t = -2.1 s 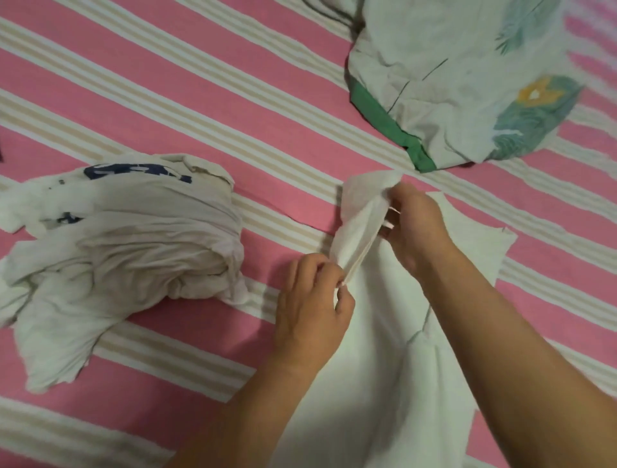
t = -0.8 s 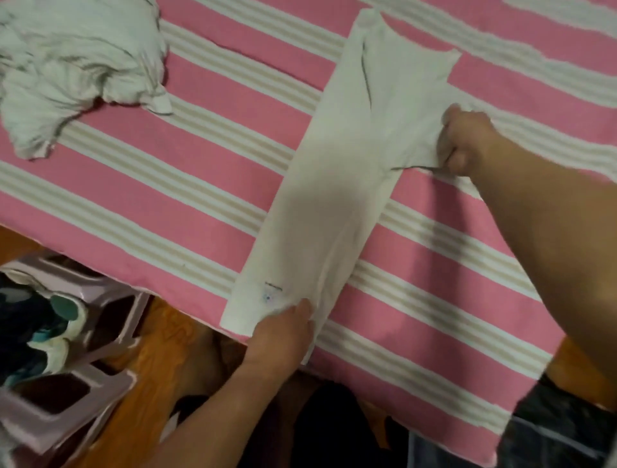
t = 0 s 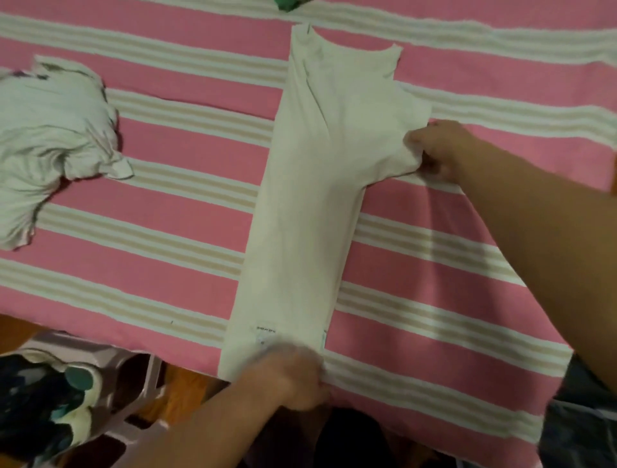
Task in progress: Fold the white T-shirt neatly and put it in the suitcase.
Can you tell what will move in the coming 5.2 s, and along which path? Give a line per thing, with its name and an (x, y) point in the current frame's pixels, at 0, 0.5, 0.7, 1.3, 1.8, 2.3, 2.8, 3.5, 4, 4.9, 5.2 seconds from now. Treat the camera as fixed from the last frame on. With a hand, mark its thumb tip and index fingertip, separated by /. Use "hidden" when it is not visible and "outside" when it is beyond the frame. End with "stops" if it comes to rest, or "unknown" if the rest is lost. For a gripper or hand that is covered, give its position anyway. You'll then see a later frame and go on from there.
white T-shirt with small hem label: (308, 203) (318, 195) (322, 176) (318, 167) (317, 180) (314, 184) (316, 186) (297, 240) (299, 246) (286, 274) (292, 270)
left hand: (332, 388)/(304, 384) (325, 129)/(316, 107) (335, 117)/(332, 85) (342, 52)/(348, 64) (308, 107)/(311, 106) (328, 143)/(314, 145) (317, 57)/(308, 62) (297, 168)/(309, 142) (264, 313)/(288, 276) (238, 302)/(235, 294) (239, 290)/(239, 272)
right hand: (406, 149)/(404, 139) (412, 121)/(413, 124) (429, 147)/(425, 140) (403, 95)/(398, 78) (390, 99)/(399, 78) (381, 86)/(401, 79) (375, 81)/(382, 83) (352, 170)/(361, 147) (297, 310)/(298, 269) (316, 318)/(321, 324) (336, 311)/(333, 320)

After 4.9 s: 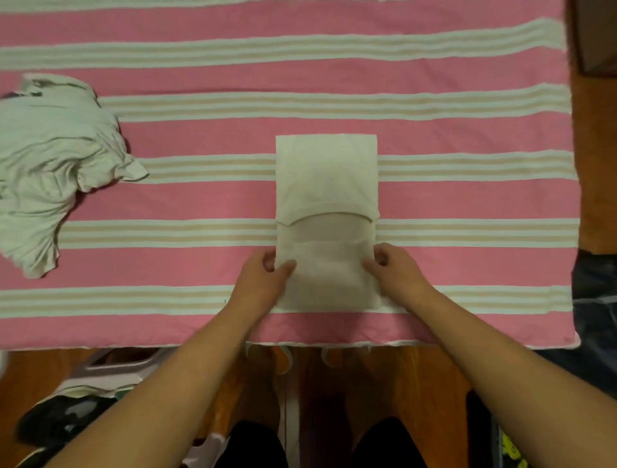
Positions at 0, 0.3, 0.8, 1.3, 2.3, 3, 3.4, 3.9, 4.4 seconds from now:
white T-shirt with small hem label: (326, 224) (328, 221) (327, 218) (325, 272) (317, 261) outside outside outside outside
left hand: (290, 259)/(285, 254) (285, 252)/(279, 237) (295, 296)/(311, 268) (293, 282)/(302, 275) (296, 270)/(287, 247) outside/(501, 464) outside outside outside
right hand: (363, 257)/(367, 263) (376, 248)/(377, 256) (360, 310)/(354, 271) (370, 282)/(358, 273) (345, 270)/(359, 241) outside outside outside outside

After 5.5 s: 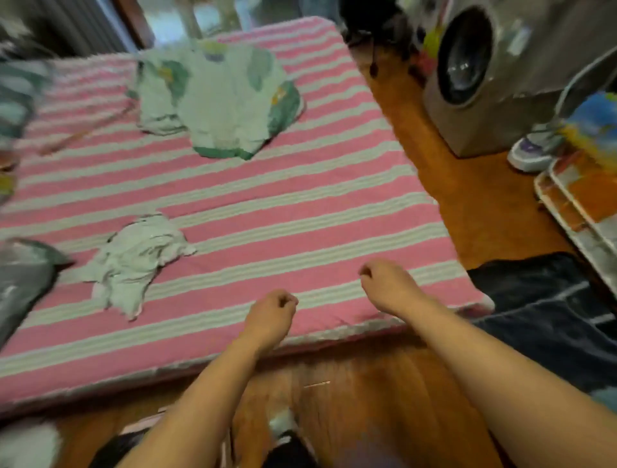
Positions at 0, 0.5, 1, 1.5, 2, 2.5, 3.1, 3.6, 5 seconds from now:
white T-shirt with Titanic logo: (137, 261) (137, 261) (164, 269) (154, 273) (226, 226) (263, 149) (260, 143) (282, 220) (313, 232)
left hand: (292, 303)/(296, 309) (82, 300)/(97, 293) (90, 283)/(95, 278) (88, 235)/(101, 244) (53, 50)/(63, 20) outside (75, 140)/(69, 136) (254, 250)/(256, 212) (300, 102)/(300, 90)
right hand: (366, 276)/(360, 278) (175, 242)/(169, 243) (152, 235)/(151, 239) (165, 241)/(161, 239) (137, 78)/(135, 89) (313, 11)/(315, 13) (406, 78)/(409, 53) (273, 229)/(271, 229) (305, 70)/(286, 57)

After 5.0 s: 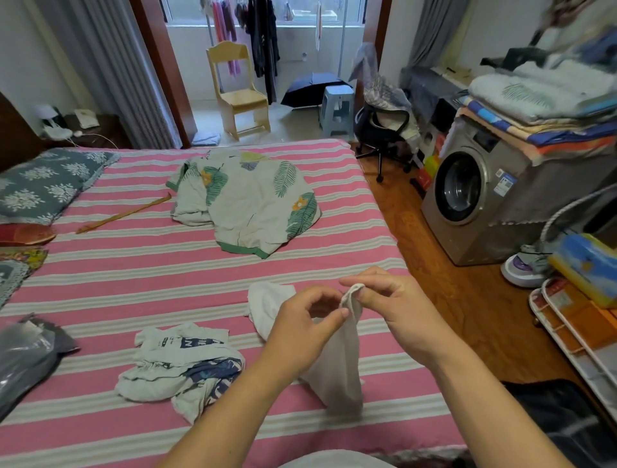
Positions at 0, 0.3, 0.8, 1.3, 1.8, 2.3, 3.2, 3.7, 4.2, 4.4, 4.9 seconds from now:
white T-shirt with Titanic logo: (328, 357) (331, 358) (322, 368) (320, 359) (323, 291) (316, 377) (298, 351) (311, 398) (305, 333) (291, 188) (298, 167)
left hand: (346, 307)/(347, 301) (338, 293)/(343, 294) (340, 291)/(334, 293) (341, 289)/(330, 263) (227, 301)/(237, 300) (222, 390)/(225, 382) (147, 373)/(148, 359) (189, 418)/(198, 410) (170, 293)/(176, 288) (121, 77)/(121, 60) (131, 214)/(144, 206)
right hand: (353, 288)/(340, 279) (356, 292)/(344, 287) (325, 305)/(320, 294) (343, 281)/(346, 296) (448, 194)/(429, 203) (448, 373)/(442, 368) (444, 345)/(444, 335) outside (433, 292)/(424, 278) (481, 93)/(478, 77) (466, 205)/(456, 184)

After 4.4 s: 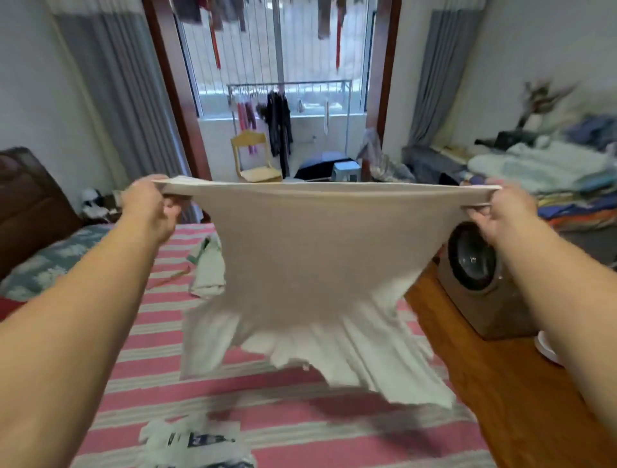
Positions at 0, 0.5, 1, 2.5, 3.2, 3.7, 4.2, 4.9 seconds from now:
white T-shirt with Titanic logo: (313, 280) (319, 260) (332, 407) (353, 387) (373, 378) (364, 383) (364, 380) (358, 390)
left hand: (168, 190)/(171, 177) (162, 309)/(175, 300) outside (359, 357)/(354, 345) (368, 337)/(366, 331) (354, 340)/(352, 339) (348, 337)/(344, 332) (327, 353)/(321, 354)
right hand: (484, 192)/(480, 180) (486, 292)/(473, 272) outside (436, 352)/(440, 365) (440, 353)/(442, 361) (452, 395)/(454, 395) (430, 335)/(434, 338) (431, 339)/(435, 342)

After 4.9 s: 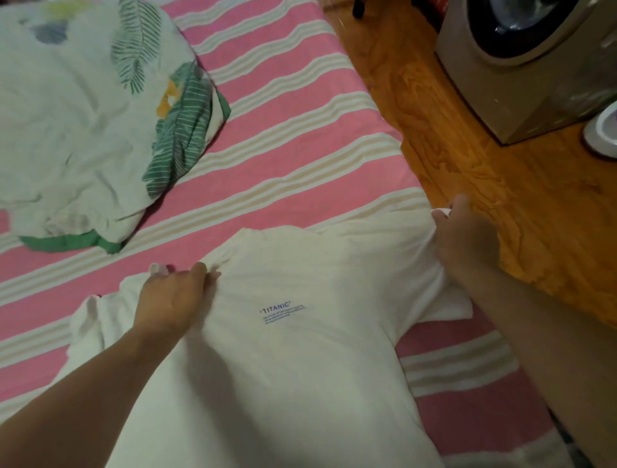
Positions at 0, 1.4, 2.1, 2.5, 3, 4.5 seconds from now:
white T-shirt with Titanic logo: (270, 362) (288, 367) (235, 452) outside outside (184, 398)
left hand: (210, 282)/(193, 291) (333, 307)/(329, 269) (231, 340)/(234, 338) (261, 363)/(264, 327) (126, 392)/(146, 342) (191, 284)/(191, 279)
right hand: (438, 206)/(448, 209) (446, 228)/(446, 228) (372, 396)/(375, 396) outside outside (244, 373)/(243, 378)

